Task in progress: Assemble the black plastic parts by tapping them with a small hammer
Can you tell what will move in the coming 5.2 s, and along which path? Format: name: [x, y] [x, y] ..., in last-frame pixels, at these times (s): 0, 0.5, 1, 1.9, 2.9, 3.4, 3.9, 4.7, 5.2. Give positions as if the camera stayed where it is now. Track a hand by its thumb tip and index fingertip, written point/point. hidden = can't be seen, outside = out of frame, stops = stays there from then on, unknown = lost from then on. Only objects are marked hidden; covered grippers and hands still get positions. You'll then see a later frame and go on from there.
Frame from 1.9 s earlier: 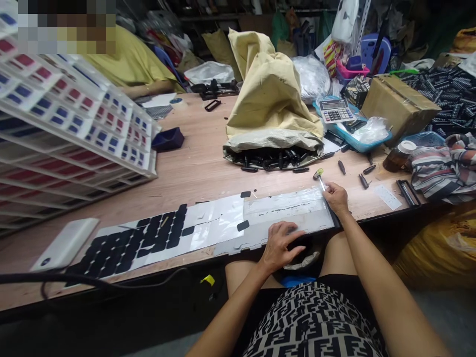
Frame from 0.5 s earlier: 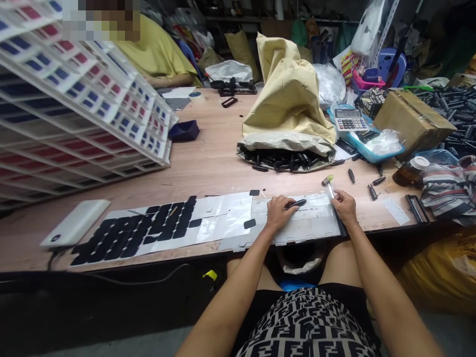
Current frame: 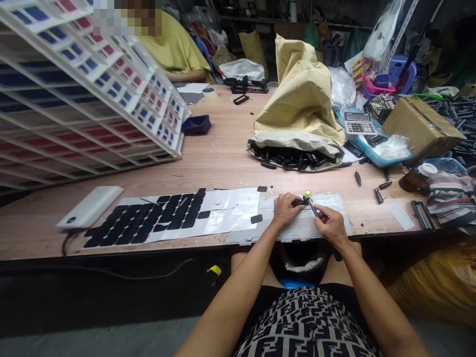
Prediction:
small hammer with yellow tip: [318, 216] [320, 216] [342, 201] [342, 201] [341, 201] [343, 201] [319, 216] [338, 208] [347, 198]
left hand: [302, 205]/[301, 201] [302, 205]/[301, 201] [302, 205]/[302, 202] [309, 253]/[309, 245] [302, 200]/[303, 197] [302, 208]/[303, 202] [303, 205]/[303, 202] [303, 205]/[303, 202] [305, 209]/[304, 207]
right hand: [317, 218]/[312, 207] [320, 218]/[315, 206] [340, 198]/[339, 190] [341, 199]/[340, 191] [340, 198]/[339, 191] [341, 199]/[340, 190] [319, 219]/[314, 207] [335, 207]/[332, 198] [346, 196]/[345, 189]

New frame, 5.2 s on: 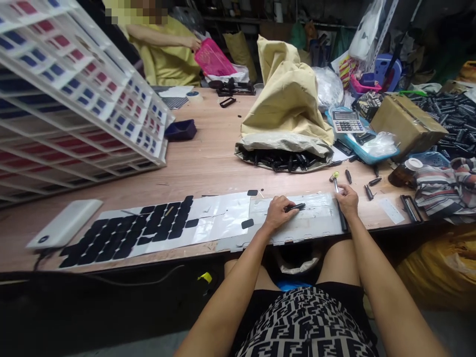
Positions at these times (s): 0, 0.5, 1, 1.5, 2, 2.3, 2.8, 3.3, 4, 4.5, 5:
small hammer with yellow tip: [338, 196] [338, 198] [338, 198] [336, 199] [337, 197] [332, 205] [307, 217] [309, 217] [336, 197] stops
black plastic part: hidden hidden [286, 170] [288, 178] [294, 204] [295, 202] [293, 202] [293, 202] [295, 205] hidden hidden
left hand: [297, 210]/[296, 208] [302, 256]/[303, 248] [290, 170]/[288, 170] [290, 182]/[288, 181] [293, 208]/[292, 204] [293, 207]/[293, 202] [292, 206]/[291, 202] [292, 205]/[292, 202] [293, 208]/[292, 205] [304, 253]/[304, 245] [275, 167]/[272, 169]
right hand: [337, 194]/[336, 187] [337, 195]/[336, 188] [336, 195]/[335, 188] [335, 195]/[335, 190] [335, 194]/[335, 188] [329, 203]/[328, 195] [307, 221]/[301, 211] [309, 220]/[303, 211] [334, 194]/[334, 189] stops

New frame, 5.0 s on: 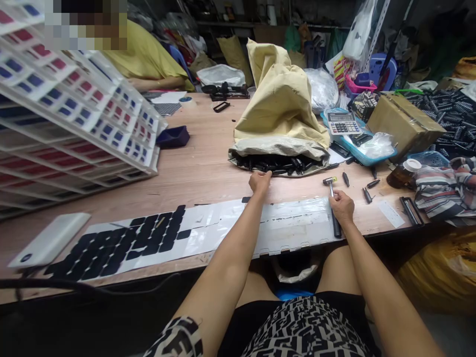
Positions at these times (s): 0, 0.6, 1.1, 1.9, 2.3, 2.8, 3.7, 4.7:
small hammer with yellow tip: [333, 201] [334, 201] [314, 216] [315, 219] [335, 197] [329, 199] stops
black plastic part: [261, 174] [290, 208] [291, 208] [291, 208] [292, 208] [304, 254] hidden hidden
black plastic part: hidden hidden hidden hidden hidden hidden [248, 159] [291, 210]
left hand: [270, 170]/[267, 173] [288, 211]/[288, 206] [290, 212]/[291, 207] [291, 211]/[291, 207] [291, 212]/[291, 208] [298, 253]/[302, 247] [257, 160]/[252, 159] [291, 214]/[289, 209]
right hand: [332, 197]/[331, 193] [332, 197]/[331, 192] [315, 218]/[309, 208] [314, 219]/[308, 209] [332, 196]/[330, 187] [328, 196]/[325, 191] stops

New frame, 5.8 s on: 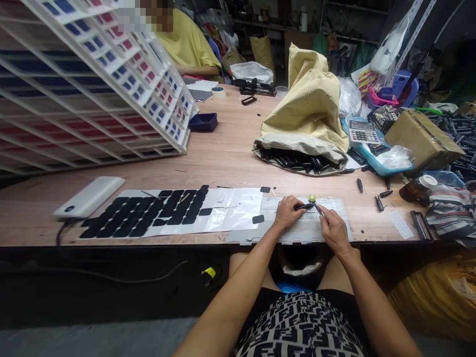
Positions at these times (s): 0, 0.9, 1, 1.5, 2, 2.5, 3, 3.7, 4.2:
small hammer with yellow tip: [323, 216] [348, 203] [350, 204] [349, 205] [348, 207] [349, 204] [320, 218] [333, 215] [352, 205]
black plastic part: [304, 206] [304, 214] [307, 225] hidden hidden hidden hidden hidden hidden
black plastic part: hidden hidden hidden hidden [303, 171] [307, 206] [305, 206] [308, 206] [307, 211]
left hand: [304, 210]/[303, 207] [305, 218]/[305, 214] [307, 230]/[308, 225] [312, 244]/[312, 234] [307, 176]/[304, 175] [305, 211]/[306, 206] [306, 210]/[306, 206] [306, 210]/[307, 206] [306, 215]/[306, 211]
right hand: [322, 217]/[316, 206] [345, 198]/[344, 192] [346, 199]/[344, 192] [345, 200]/[344, 193] [343, 202]/[344, 194] [346, 199]/[343, 192] [321, 218]/[316, 208] [332, 211]/[328, 203] [347, 199]/[346, 193]

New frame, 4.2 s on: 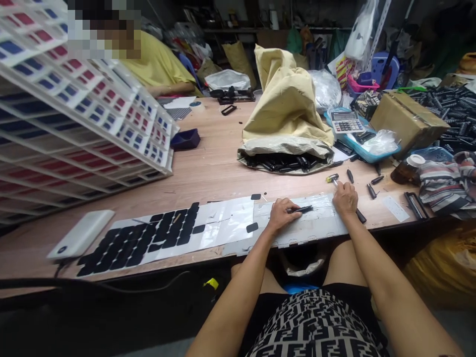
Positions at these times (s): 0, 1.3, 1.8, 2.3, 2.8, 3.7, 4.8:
small hammer with yellow tip: [345, 195] [344, 197] [345, 197] [315, 212] [316, 210] [346, 201] [345, 201]
black plastic part: hidden [277, 169] [298, 202] [297, 201] [297, 201] [306, 233] hidden
black plastic part: hidden hidden [245, 189] [245, 189] [245, 189] [245, 189] [261, 178]
left hand: [300, 213]/[300, 209] [280, 168]/[277, 166] [296, 206]/[297, 202] [296, 206]/[297, 201] [297, 205]/[297, 201] [302, 233]/[303, 229] [265, 183]/[262, 183]
right hand: [339, 190]/[338, 184] [339, 191]/[338, 185] [340, 190]/[338, 184] [314, 209]/[309, 200] [313, 208]/[308, 199] [340, 194]/[339, 187] [339, 195]/[339, 187]

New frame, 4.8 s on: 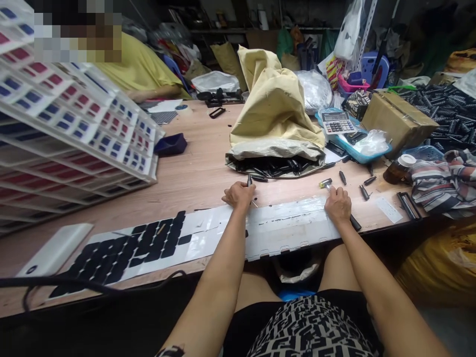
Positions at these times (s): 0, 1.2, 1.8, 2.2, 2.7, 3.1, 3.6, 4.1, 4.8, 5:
small hammer with yellow tip: [338, 202] [303, 219] [334, 200] [337, 201] [337, 201] [337, 202] [337, 200] [333, 199] [305, 218] [307, 220]
black plastic part: [249, 182] [280, 211] [283, 211] [290, 230] hidden hidden hidden hidden hidden hidden
black plastic part: [260, 178] [260, 178] [260, 178] [260, 178] [260, 178] [254, 177] [282, 201] [291, 209] stops
left hand: [255, 187]/[252, 187] [291, 212]/[289, 208] [291, 212]/[290, 209] [293, 231]/[293, 226] [301, 259]/[301, 247] [262, 180]/[262, 173] [280, 203]/[282, 200] [290, 213]/[289, 209] stops
right hand: [332, 196]/[331, 188] [302, 219]/[296, 210] [329, 196]/[326, 189] [330, 194]/[329, 188] [330, 193]/[330, 188] [330, 194]/[330, 188] [330, 195]/[329, 188] [329, 194]/[325, 188] [304, 217]/[297, 208] [307, 216]/[301, 208]

